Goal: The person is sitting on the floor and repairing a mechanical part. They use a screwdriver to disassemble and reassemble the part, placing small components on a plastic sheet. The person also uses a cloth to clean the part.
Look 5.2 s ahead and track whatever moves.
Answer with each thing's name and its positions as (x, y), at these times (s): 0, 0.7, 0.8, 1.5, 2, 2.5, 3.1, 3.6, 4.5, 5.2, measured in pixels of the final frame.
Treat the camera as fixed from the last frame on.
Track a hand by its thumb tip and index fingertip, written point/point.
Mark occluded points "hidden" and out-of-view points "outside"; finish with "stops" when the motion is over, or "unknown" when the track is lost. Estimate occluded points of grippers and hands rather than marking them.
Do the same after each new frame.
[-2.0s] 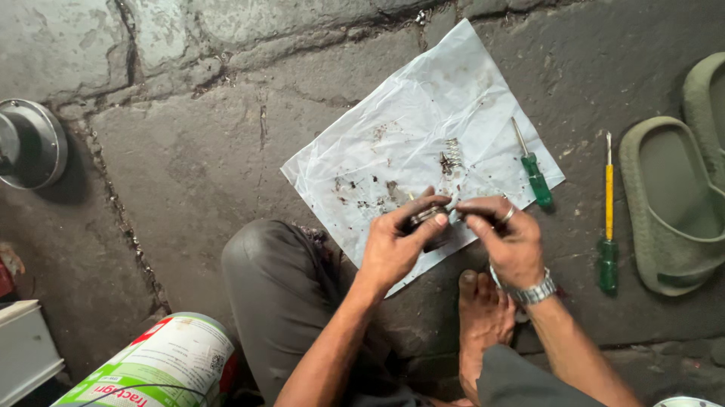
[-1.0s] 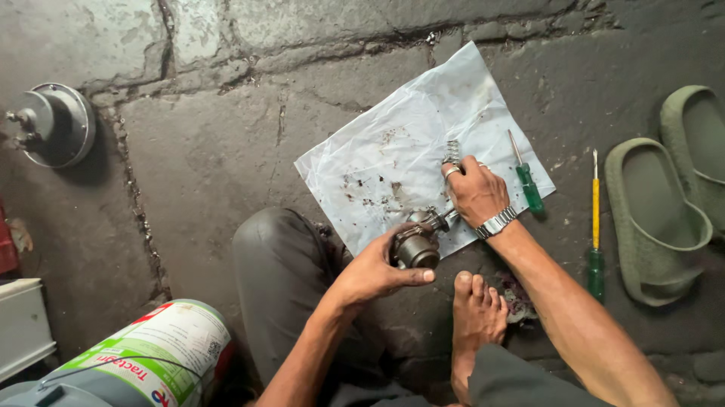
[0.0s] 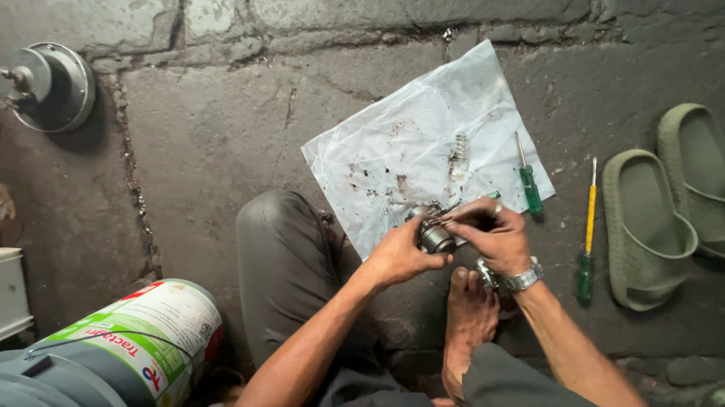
dark cylindrical metal part: (436, 236) (433, 248) (434, 248) (436, 248) (440, 253) (442, 259) (476, 280) (488, 270) (491, 263) (455, 211)
small metal screw: (439, 220) (429, 238) (430, 238) (434, 239) (438, 243) (438, 247) (472, 258) hidden hidden hidden
left hand: (449, 262)/(433, 230) (447, 268)/(426, 238) (445, 268)/(425, 237) (443, 270)/(427, 213) (434, 280)/(440, 201) (435, 287)/(444, 205) (479, 307)/(482, 242) (509, 293)/(492, 244) (496, 287)/(493, 227) (464, 217)/(446, 196)
right hand: (454, 226)/(457, 216) (438, 244)/(443, 238) (440, 249)/(440, 238) (440, 245)/(448, 237) (446, 254)/(441, 232) (448, 257)/(446, 237) (491, 282)/(492, 260) (500, 261)/(495, 252) (543, 246)/(535, 233) (456, 162)/(456, 150)

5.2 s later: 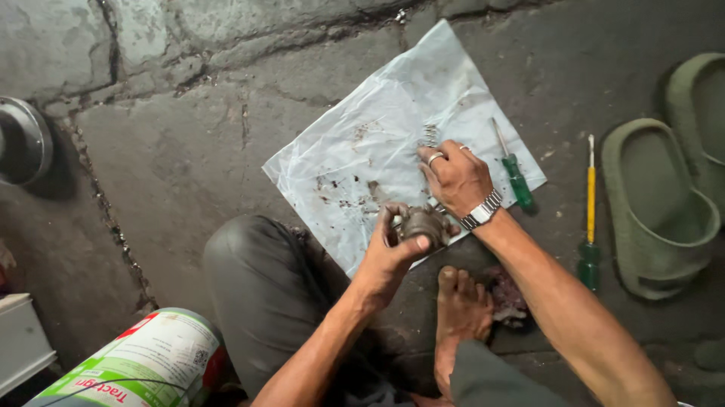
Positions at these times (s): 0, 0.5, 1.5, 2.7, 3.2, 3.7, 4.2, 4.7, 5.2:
dark cylindrical metal part: (419, 228) (391, 221) (379, 216) (386, 221) (381, 218) (376, 212) (381, 213) (380, 216) (388, 216)
small metal screw: hidden hidden hidden hidden hidden (426, 196) (402, 222) hidden hidden
left hand: (426, 238)/(411, 210) (363, 208)/(406, 207) (369, 210)/(391, 206) (377, 218)/(384, 208) (361, 210)/(388, 206) (364, 212)/(373, 200) (371, 215)/(375, 200) (377, 220)/(378, 201) (386, 221)/(381, 203)
right hand: (423, 166)/(421, 153) (427, 162)/(420, 146) (433, 192)/(435, 187) (416, 220)/(424, 217) (420, 164)/(422, 145) (434, 193)/(433, 187) (418, 221)/(416, 215) (407, 228)/(407, 221) (410, 224)/(411, 219)

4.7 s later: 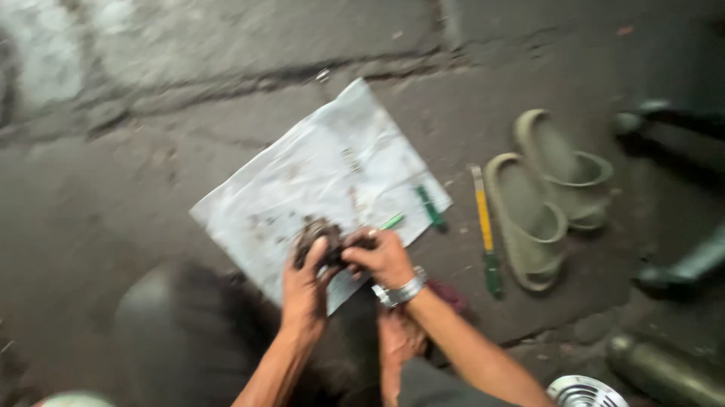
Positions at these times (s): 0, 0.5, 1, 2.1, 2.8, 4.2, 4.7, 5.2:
dark cylindrical metal part: (321, 242) (328, 241) (327, 237) (332, 239) (335, 235) (364, 282) stops
left hand: (319, 243)/(318, 229) (327, 245)/(320, 231) (328, 244)/(322, 228) (338, 252)/(324, 231) (339, 254)/(329, 227) (380, 310)/(359, 258) (385, 306)/(371, 258) (382, 305)/(370, 258)
right hand: (346, 250)/(345, 244) (349, 244)/(349, 241) (361, 248)/(359, 243) (355, 246)/(355, 235) (361, 244)/(357, 229) (386, 284)/(384, 260) (389, 283)/(397, 259) (391, 284)/(397, 273)

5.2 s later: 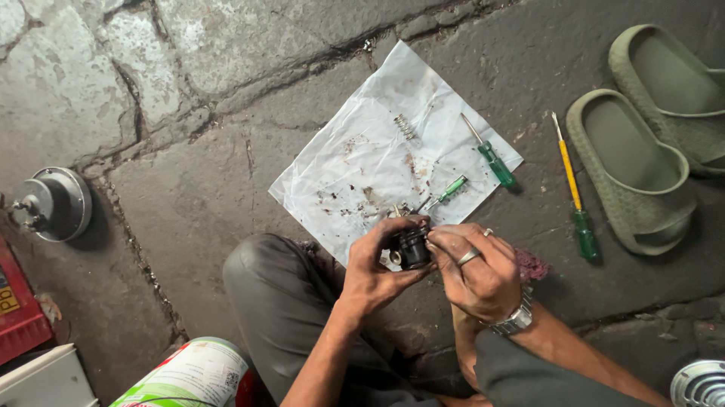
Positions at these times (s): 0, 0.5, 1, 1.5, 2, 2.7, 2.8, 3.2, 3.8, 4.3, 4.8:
dark cylindrical metal part: (411, 248) (421, 255) (413, 240) (394, 228) (369, 222) (372, 225) stops
long yellow screwdriver with green handle: (574, 188) (574, 188) (574, 188) (576, 195) (577, 201) (448, 266) (446, 266) (444, 262) (449, 255) (448, 262) (450, 263)
left hand: (431, 267)/(415, 221) (444, 262)/(419, 228) (441, 258)/(423, 219) (425, 240)/(392, 205) (389, 223)/(368, 204) (393, 222)/(370, 208) (393, 223)/(370, 209) (393, 223)/(370, 208) (394, 221)/(374, 211) stops
right hand: (435, 245)/(437, 233) (443, 243)/(445, 233) (461, 190)/(466, 176) (543, 229)/(565, 223) (571, 233)/(593, 231) (480, 302)/(472, 289) (479, 301)/(470, 290) (480, 297)/(473, 294) (482, 288)/(491, 269) (480, 295)/(490, 283) (481, 295)/(488, 290)

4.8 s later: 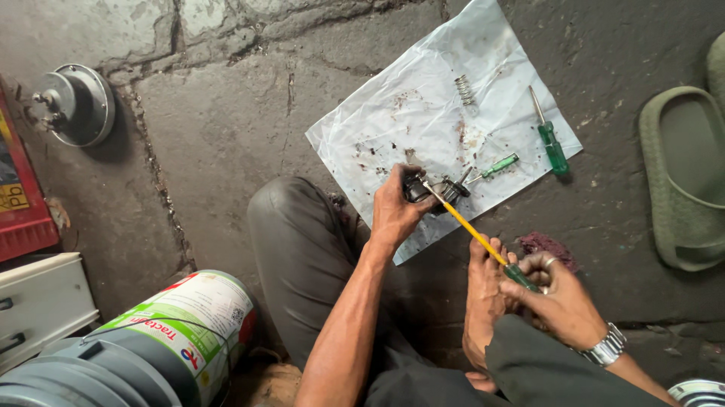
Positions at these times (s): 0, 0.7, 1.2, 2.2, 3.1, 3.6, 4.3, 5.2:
long yellow screwdriver with green handle: (483, 241) (481, 249) (482, 251) (484, 251) (487, 245) (488, 244) (485, 247) (498, 242)
right hand: (513, 277)/(516, 275) (516, 264)/(507, 282) (510, 261)/(503, 282) (524, 272)/(502, 282) (511, 278)/(516, 254) (510, 273)/(512, 249) (518, 267)/(491, 270) (513, 277)/(516, 249)

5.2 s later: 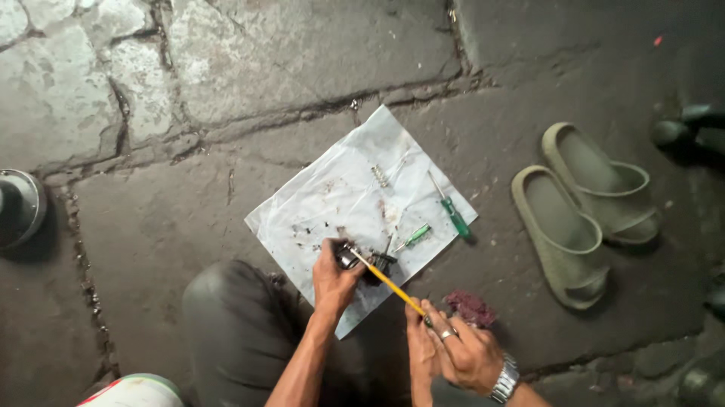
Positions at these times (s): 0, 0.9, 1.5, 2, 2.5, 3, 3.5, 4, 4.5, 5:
left hand: (367, 260)/(346, 245) (364, 254)/(346, 240) (359, 252)/(340, 235) (361, 251)/(342, 234) (361, 250)/(342, 234) (365, 252)/(344, 235) (363, 251)/(343, 234) (360, 251)/(340, 233) (361, 252)/(343, 234) (367, 253)/(333, 224)
right hand: (430, 330)/(428, 304) (449, 333)/(426, 298) (438, 306)/(441, 284) (437, 306)/(425, 315) (435, 311)/(424, 308) (443, 312)/(430, 312) (447, 312)/(437, 323) (442, 312)/(432, 304) (444, 326)/(433, 316) (446, 332)/(448, 314)

